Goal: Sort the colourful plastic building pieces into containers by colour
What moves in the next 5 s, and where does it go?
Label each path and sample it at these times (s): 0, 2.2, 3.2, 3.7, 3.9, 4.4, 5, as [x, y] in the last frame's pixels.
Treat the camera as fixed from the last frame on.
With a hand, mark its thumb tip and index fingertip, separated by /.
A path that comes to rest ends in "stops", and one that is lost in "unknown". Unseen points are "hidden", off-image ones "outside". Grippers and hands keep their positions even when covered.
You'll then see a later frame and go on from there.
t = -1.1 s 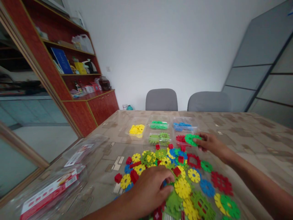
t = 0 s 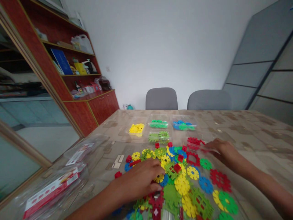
red square frame piece: [157, 200] [157, 200] [160, 208] [160, 196] [162, 200] [165, 198] [169, 196]
red bar piece: hidden [205, 219] hidden hidden [205, 215] [201, 210] [200, 205]
left hand: [161, 193]/[164, 181] [140, 170]/[147, 160] outside/[167, 203] [156, 198]/[163, 201] [164, 195]/[171, 201] outside [165, 195]/[175, 193]

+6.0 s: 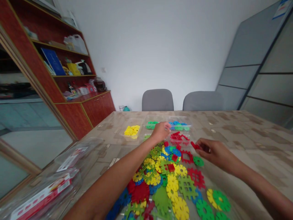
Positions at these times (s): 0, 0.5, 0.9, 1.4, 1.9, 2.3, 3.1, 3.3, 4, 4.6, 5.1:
small red cube: [171, 167] [171, 167] [171, 167] [171, 167] [177, 170] [182, 162] [183, 159] [181, 162] [196, 140] hidden hidden
left hand: [172, 129]/[172, 128] [159, 146]/[163, 145] [160, 182]/[165, 178] [153, 173]/[159, 171] [141, 204]/[147, 180] [140, 178]/[146, 171] unknown
right hand: [197, 150]/[201, 154] [194, 137]/[192, 139] [201, 170]/[199, 174] [190, 171]/[189, 172] [178, 173]/[178, 175] [182, 163]/[175, 155] [183, 162]/[185, 164] [184, 165]/[184, 165] [197, 142]/[197, 142] [196, 156]/[196, 160] [202, 202]/[190, 190]

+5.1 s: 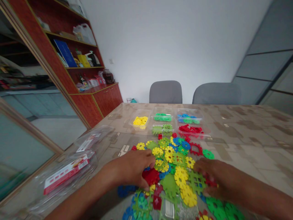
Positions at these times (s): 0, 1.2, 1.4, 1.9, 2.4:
olive green square grid: [196, 182] [184, 162] [183, 162] [179, 163] [182, 148]
olive green wheel piece: [161, 165] [159, 154] [161, 154] [171, 161] [162, 142]
left hand: [146, 191]/[150, 171] [159, 152]/[164, 147] [164, 154]/[168, 150] [169, 165]/[176, 154] [162, 144]/[166, 138]
right hand: [210, 191]/[198, 179] [182, 158]/[180, 154] [183, 162]/[184, 157] [180, 153]/[175, 158] [179, 142]/[176, 142]

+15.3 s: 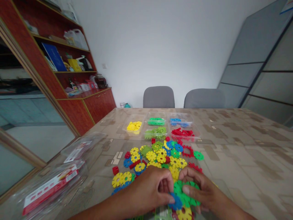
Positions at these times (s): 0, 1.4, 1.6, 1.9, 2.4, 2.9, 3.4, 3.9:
bunch of green flower discs: [187, 193] [155, 121] stops
blue flower disc: [194, 189] [194, 189] [194, 189] [192, 187] [196, 190] [180, 202] [163, 202] [164, 195]
yellow flower disc: hidden [154, 167] [154, 167] [158, 169] [159, 171] [155, 167] stops
left hand: [173, 206]/[171, 198] [141, 171]/[147, 163] [146, 181]/[152, 169] [158, 186]/[158, 172] [162, 176]/[163, 177] [153, 163]/[154, 165] [114, 189]/[119, 191] [115, 205]/[117, 194]
right hand: [181, 190]/[179, 186] outside unknown

